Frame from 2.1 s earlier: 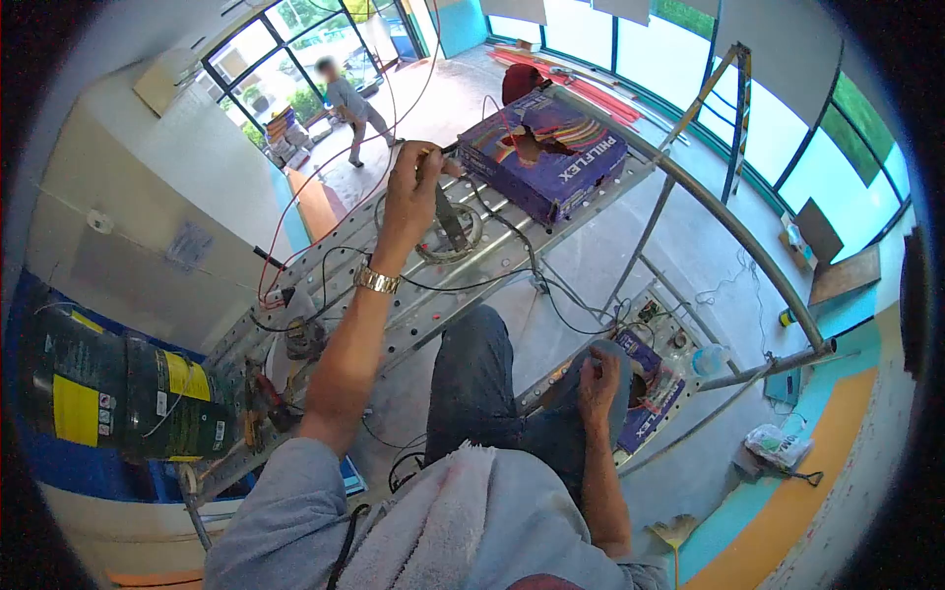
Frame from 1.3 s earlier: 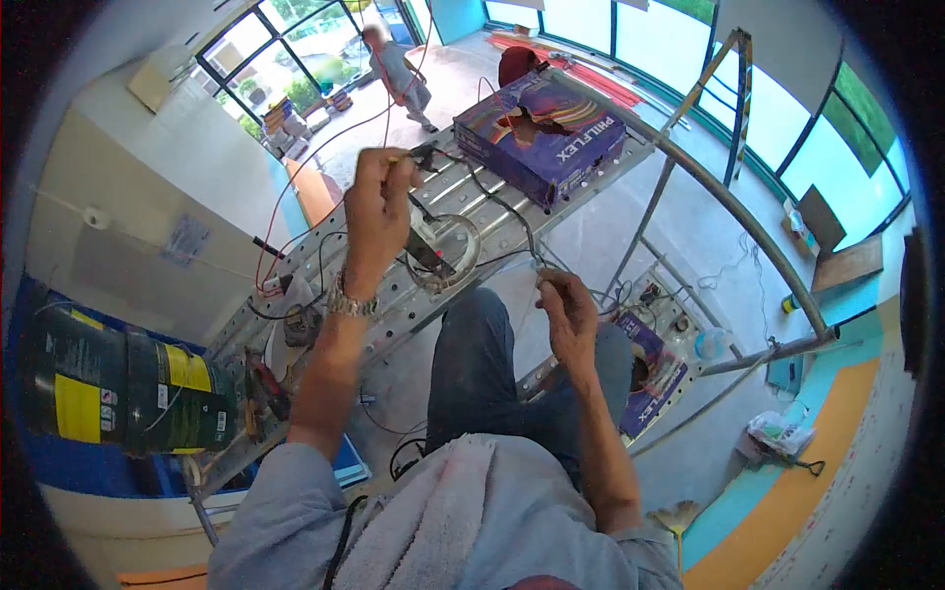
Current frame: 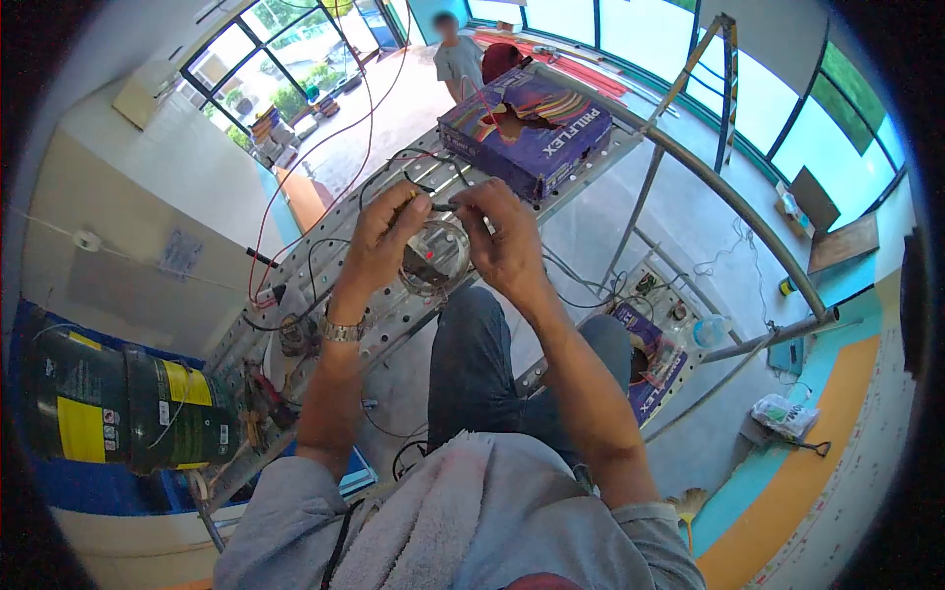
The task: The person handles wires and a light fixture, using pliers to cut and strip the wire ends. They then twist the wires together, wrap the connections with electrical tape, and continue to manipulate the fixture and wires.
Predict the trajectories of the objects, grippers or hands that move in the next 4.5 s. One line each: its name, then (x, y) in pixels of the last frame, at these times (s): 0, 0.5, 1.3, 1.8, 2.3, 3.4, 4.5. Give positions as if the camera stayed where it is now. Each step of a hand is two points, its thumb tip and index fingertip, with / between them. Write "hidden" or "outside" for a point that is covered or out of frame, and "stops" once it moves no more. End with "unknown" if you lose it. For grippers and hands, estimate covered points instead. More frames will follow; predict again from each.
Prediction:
round metal light fixture with bulb and wire leads: (433, 255) (434, 260) (438, 261) (436, 262) (400, 239) (451, 254) (389, 252)
strip of black electrical tape: (443, 208) (474, 201) (509, 194) (527, 191) (714, 222) hidden hidden
left hand: (425, 200)/(424, 212) (445, 213)/(437, 218) (451, 215)/(437, 225) (453, 217)/(438, 219) (351, 188)/(358, 200) (449, 216)/(443, 213) (292, 225)/(313, 239)
right hand: (463, 216)/(461, 206) (517, 212)/(498, 191) (577, 197)/(559, 175) (619, 188)/(605, 174) (713, 227)/(711, 225) (475, 211)/(471, 195) (450, 257)/(451, 234)

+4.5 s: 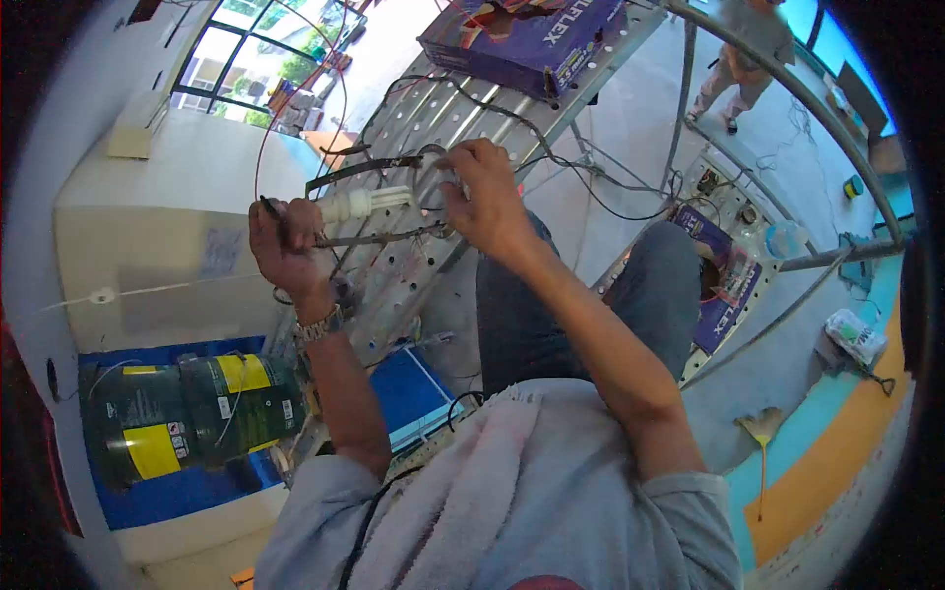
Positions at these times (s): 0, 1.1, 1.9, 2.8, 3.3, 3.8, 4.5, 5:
round metal light fixture with bulb and wire leads: (372, 202) (364, 204) (413, 197) (431, 204) (435, 205) (407, 190) (434, 193) (438, 197)
strip of black electrical tape: (272, 211) (329, 194) (415, 147) (491, 127) (468, 166) (652, 157) hidden hidden
left hand: (257, 211)/(283, 217) (306, 198)/(318, 200) (383, 151)/(398, 166) (425, 158)/(421, 168) (436, 165)/(427, 170) (360, 144)/(370, 142) (420, 151)/(421, 147) (428, 154)/(428, 147)
right hand: (453, 187)/(446, 161) (398, 201)/(398, 174) (439, 140)/(427, 126) (579, 117)/(561, 95) (509, 110)/(505, 119) (653, 157)/(651, 135) (560, 203)/(553, 190) (457, 145)/(455, 131)

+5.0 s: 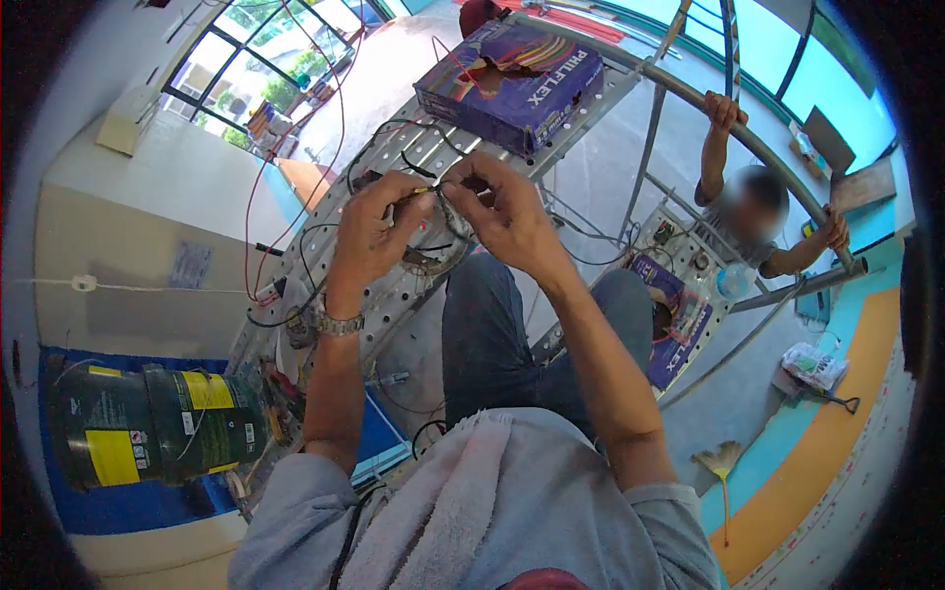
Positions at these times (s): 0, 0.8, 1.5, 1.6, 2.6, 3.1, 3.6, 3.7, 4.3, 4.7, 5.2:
round metal light fixture with bulb and wire leads: (430, 236) (419, 236) (413, 234) (413, 233) (414, 239) (409, 243) (405, 235) (405, 236) (414, 237) stops
left hand: (426, 197)/(425, 191) (425, 205)/(419, 197) (398, 174)/(407, 179) (397, 173)/(407, 179) (405, 192)/(405, 186) (400, 185)/(400, 189) (392, 181)/(394, 184) (395, 180)/(396, 186) (401, 182)/(408, 187) (402, 177)/(406, 186) (406, 184)/(406, 189)
right hand: (451, 192)/(450, 180) (448, 217)/(446, 199) (560, 222)/(558, 214) (571, 232)/(568, 223) (434, 186)/(430, 210) (419, 215)/(425, 219) (431, 202)/(425, 199) (429, 200)/(425, 195) (427, 179)/(428, 179) (423, 181)/(424, 184) (423, 188)/(429, 192)

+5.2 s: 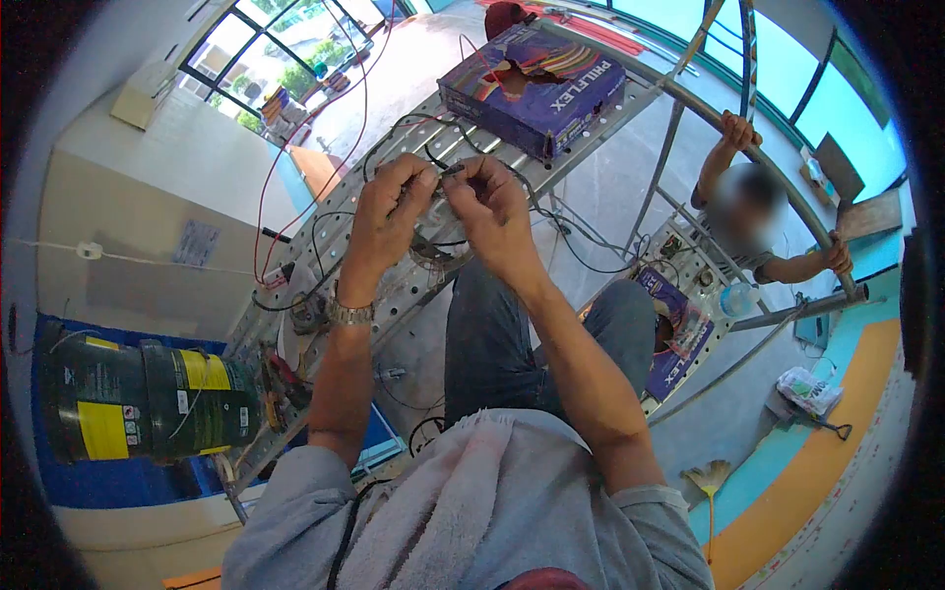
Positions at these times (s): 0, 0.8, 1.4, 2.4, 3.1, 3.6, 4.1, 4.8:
left hand: (430, 176)/(429, 181) (428, 171)/(424, 175) (440, 173)/(429, 177) (451, 209)/(443, 206) (451, 176)/(440, 179) (456, 177)/(444, 178) (456, 169)/(448, 168) (441, 164)/(438, 168)
right hand: (447, 181)/(453, 186) (466, 185)/(466, 182) (465, 206)/(456, 182) (490, 222)/(493, 230) (577, 265)/(580, 263) (473, 194)/(481, 173) (463, 181)/(467, 188) (503, 176)/(505, 181)

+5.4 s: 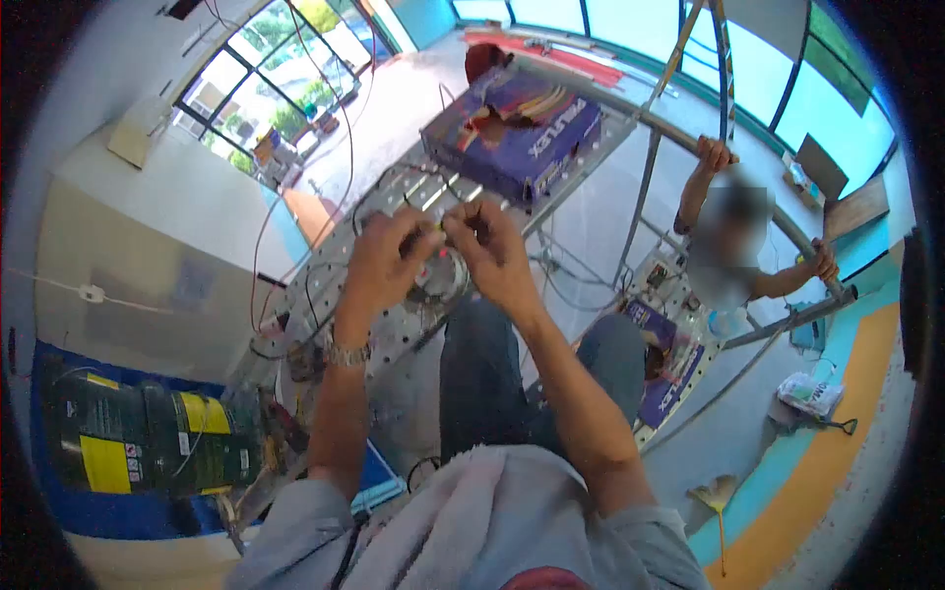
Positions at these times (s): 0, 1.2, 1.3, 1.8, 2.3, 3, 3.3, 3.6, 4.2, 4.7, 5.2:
round metal light fixture with bulb and wire leads: (436, 274) (432, 280) (435, 283) (435, 279) (427, 281) (431, 282) (425, 279) (428, 283) (424, 283) (421, 284) (412, 276)
left hand: (433, 229)/(426, 224) (429, 240)/(426, 241) (427, 240)/(425, 242) (439, 251)/(434, 249) (428, 238)/(427, 234) (426, 239)/(426, 240) (423, 236)/(423, 233) (433, 246)/(430, 235) (431, 245)/(420, 244) (431, 247)/(423, 247) (447, 239)/(437, 225)
right hand: (450, 225)/(453, 227) (446, 221)/(453, 221) (448, 221)/(453, 226) (453, 225)/(455, 236) (457, 237)/(461, 240) (442, 245)/(446, 241) (435, 242)/(447, 241) (447, 252)/(449, 249) (446, 266)/(441, 278) (457, 274)/(446, 280) (444, 247)/(442, 244)

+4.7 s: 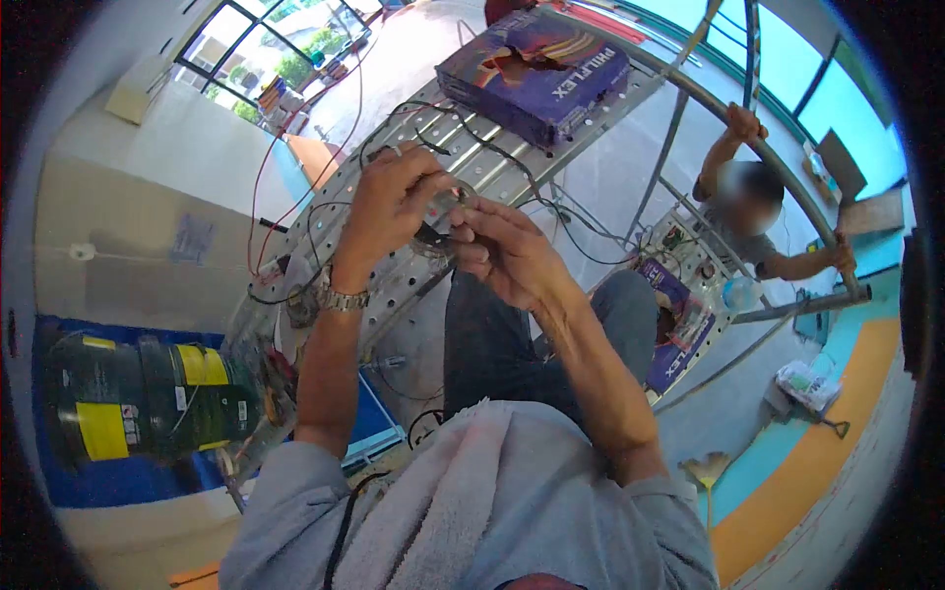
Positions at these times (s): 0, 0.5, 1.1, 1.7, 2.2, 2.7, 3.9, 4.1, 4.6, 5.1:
round metal light fixture with bulb and wire leads: (433, 221) (423, 213) (415, 210) (418, 207) (422, 206) (422, 206) (444, 225) stops
red-handled pliers: (276, 367) (276, 367) (276, 367) (272, 357) (209, 367) (392, 310) (493, 142) (481, 143) (500, 150) (482, 147)
left hand: (446, 181)/(437, 180) (464, 172)/(454, 157) (268, 327)/(258, 326) (277, 368)/(273, 368) (230, 393)/(224, 388) (380, 358)/(366, 348) (456, 168)/(453, 157) (453, 170)/(450, 160) (450, 173)/(451, 153) (450, 180)/(452, 160)
right hand: (474, 210)/(461, 216) (461, 181)/(458, 178) (460, 147)/(458, 139) (481, 173)/(475, 171) (494, 240)/(489, 244) (384, 342)/(395, 249) (469, 157)/(481, 161) (466, 169)/(478, 161) (468, 164)/(472, 159) (463, 176)/(477, 165)

